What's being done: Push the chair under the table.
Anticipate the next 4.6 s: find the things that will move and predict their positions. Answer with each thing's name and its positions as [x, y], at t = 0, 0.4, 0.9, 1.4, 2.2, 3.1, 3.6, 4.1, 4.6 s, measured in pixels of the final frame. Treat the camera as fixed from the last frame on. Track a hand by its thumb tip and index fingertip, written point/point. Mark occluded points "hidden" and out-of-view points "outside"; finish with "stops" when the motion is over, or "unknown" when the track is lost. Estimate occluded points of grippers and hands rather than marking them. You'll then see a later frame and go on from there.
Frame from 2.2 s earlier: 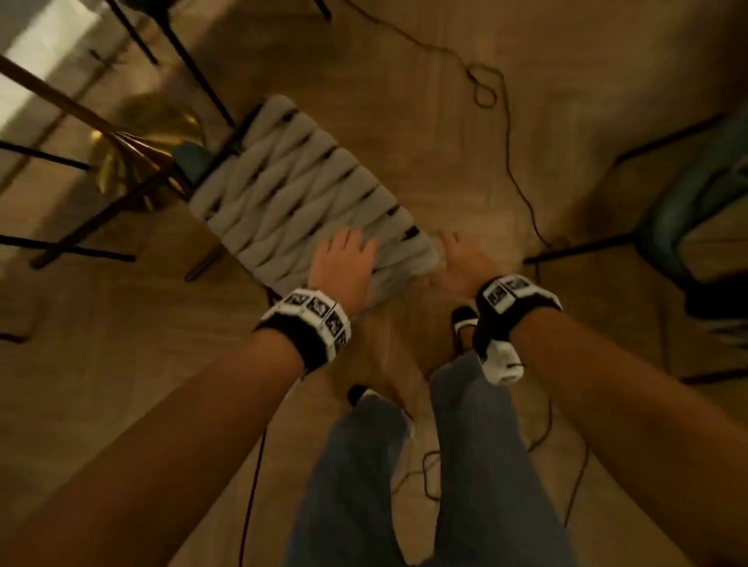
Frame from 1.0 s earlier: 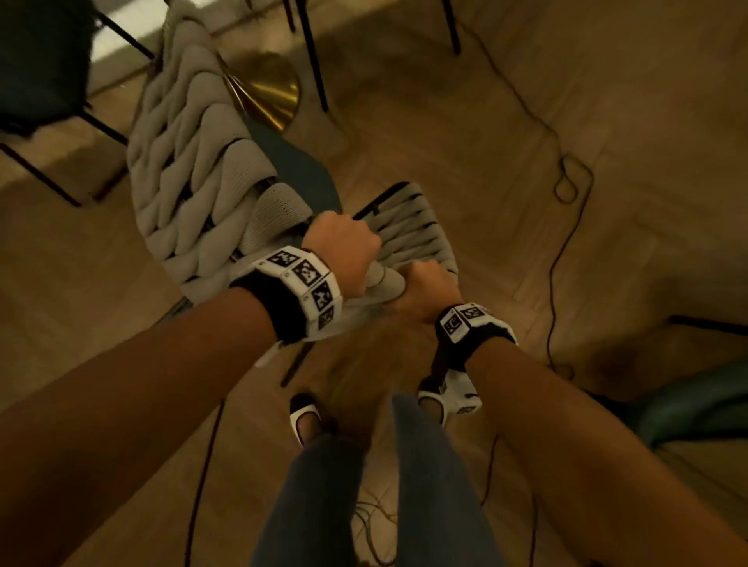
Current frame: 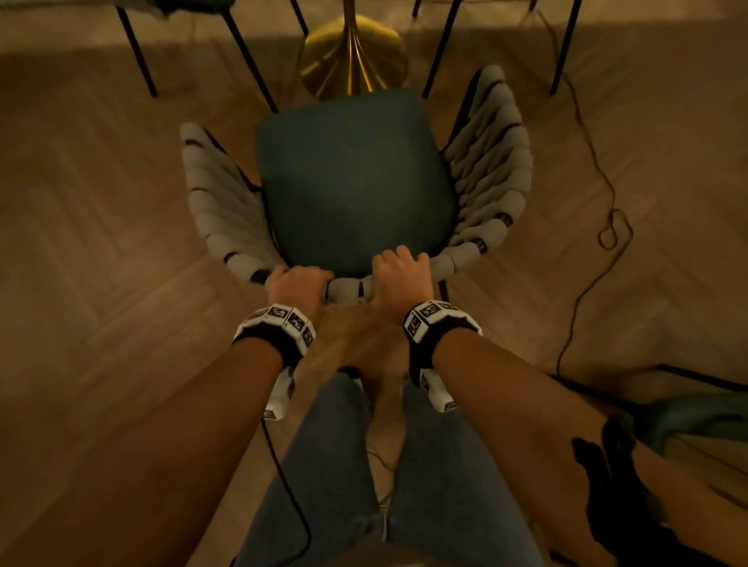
woven grey chair with green seat: [356, 199] [373, 187] [373, 187] [377, 143] [354, 67] [351, 68] [350, 60] [355, 63] [347, 58]
left hand: [325, 291]/[326, 294] [319, 274]/[326, 259] [281, 369]/[290, 358] [309, 228]/[306, 206] [331, 84]/[325, 77] [325, 81]/[325, 74] [328, 77]/[322, 56] [318, 69]/[321, 70] [325, 76]/[319, 62]
right hand: [373, 288]/[380, 275] [364, 290]/[376, 255] [368, 270]/[369, 268] [361, 191]/[362, 189] [353, 75]/[353, 67] [382, 73]/[384, 70] [375, 67]/[376, 55] [374, 71]/[376, 65] [369, 69]/[379, 59]

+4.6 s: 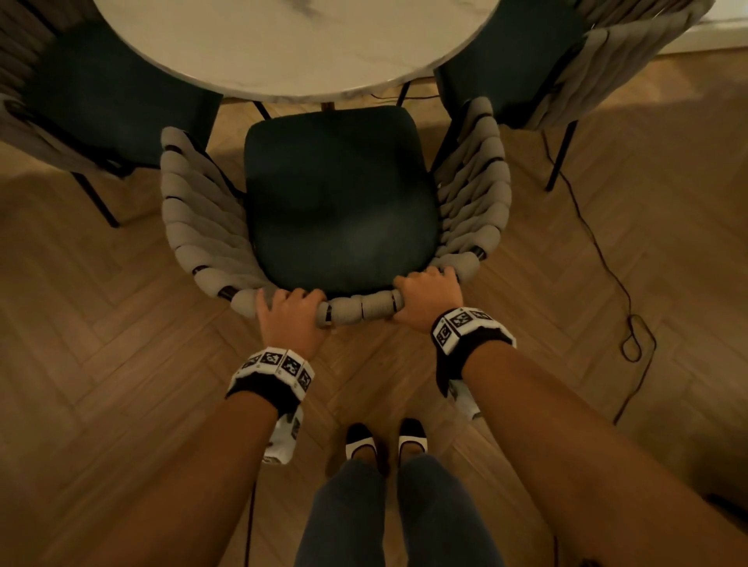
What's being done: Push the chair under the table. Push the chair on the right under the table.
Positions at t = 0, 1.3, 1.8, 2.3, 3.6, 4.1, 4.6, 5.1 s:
woven grey chair with green seat: [340, 213] [342, 217] [532, 40] stops
woven grey chair with green seat: [538, 64] [538, 64] [538, 64] [538, 64] [531, 46] [484, 47] [489, 47] [510, 36]
left hand: [333, 325]/[323, 306] [455, 307]/[446, 283] unknown
right hand: [388, 311]/[397, 290] [489, 294]/[495, 264] [710, 227]/[706, 201] outside/[745, 4] outside outside outside outside

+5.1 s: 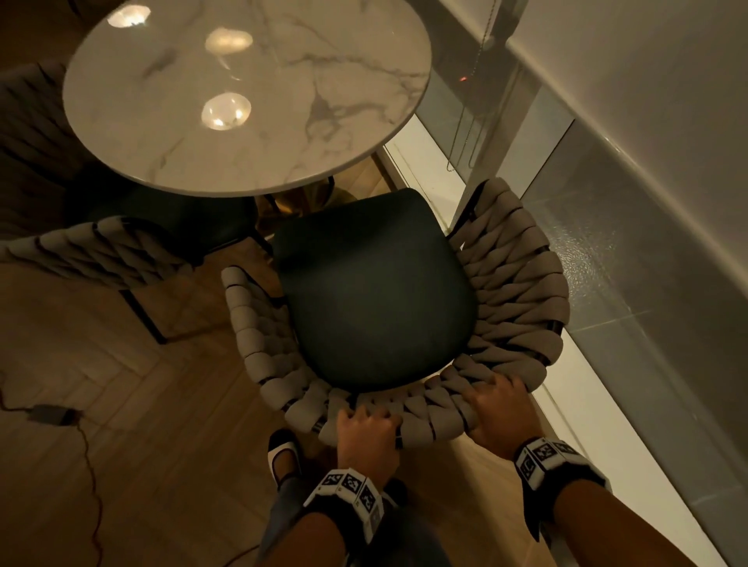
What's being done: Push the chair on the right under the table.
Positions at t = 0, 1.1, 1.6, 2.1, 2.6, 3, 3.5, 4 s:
woven grey chair with green seat: [389, 304] [371, 285] [375, 291] [363, 283] [359, 289] [363, 285] [350, 283] [357, 282]
left hand: [391, 436]/[396, 419] [393, 402]/[385, 386] [373, 416]/[366, 393] [358, 405]/[355, 382] [370, 406]/[364, 405] [383, 399]/[380, 400] [369, 403]/[366, 386] [388, 400]/[375, 388]
right hand: [452, 416]/[456, 391] [437, 383]/[444, 362] [424, 398]/[424, 386] [413, 384]/[416, 379] [446, 367]/[452, 367] [460, 361]/[465, 364] [437, 374]/[435, 358] [423, 368]/[423, 366]

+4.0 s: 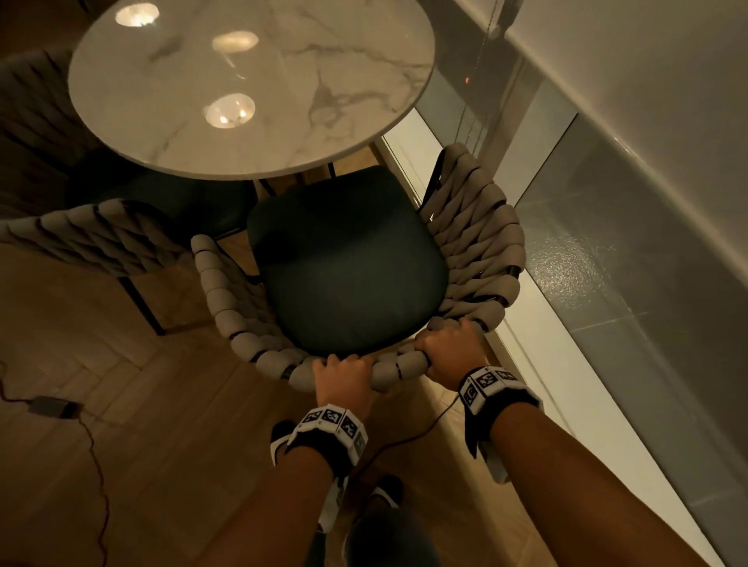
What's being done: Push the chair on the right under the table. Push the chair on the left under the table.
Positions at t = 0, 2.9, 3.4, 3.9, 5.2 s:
woven grey chair with green seat: [356, 272] [240, 26] [240, 26] [240, 26] [267, 23]

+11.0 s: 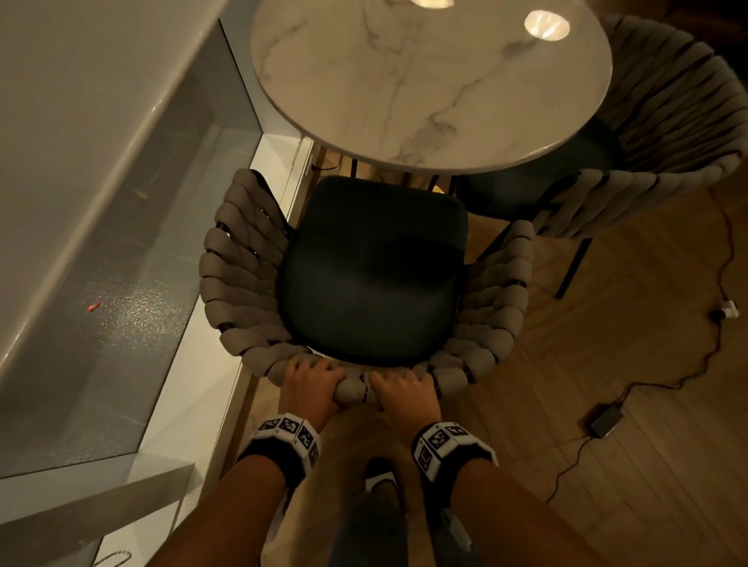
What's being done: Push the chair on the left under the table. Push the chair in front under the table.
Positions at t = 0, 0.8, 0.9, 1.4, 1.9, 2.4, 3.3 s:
woven grey chair with green seat: [596, 158] [596, 158] [596, 158] [596, 158] [596, 158] [588, 144] [581, 144]
left hand: [352, 401]/[344, 378] [511, 373]/[485, 322] [559, 365]/[545, 325] [638, 289]/[612, 273] outside/[736, 128] [741, 104]/[697, 113] [726, 126]/[710, 126]
right hand: [377, 398]/[375, 379] [600, 423]/[607, 415] [662, 431]/[668, 439] outside outside [742, 90]/[702, 79] [710, 91]/[698, 91]

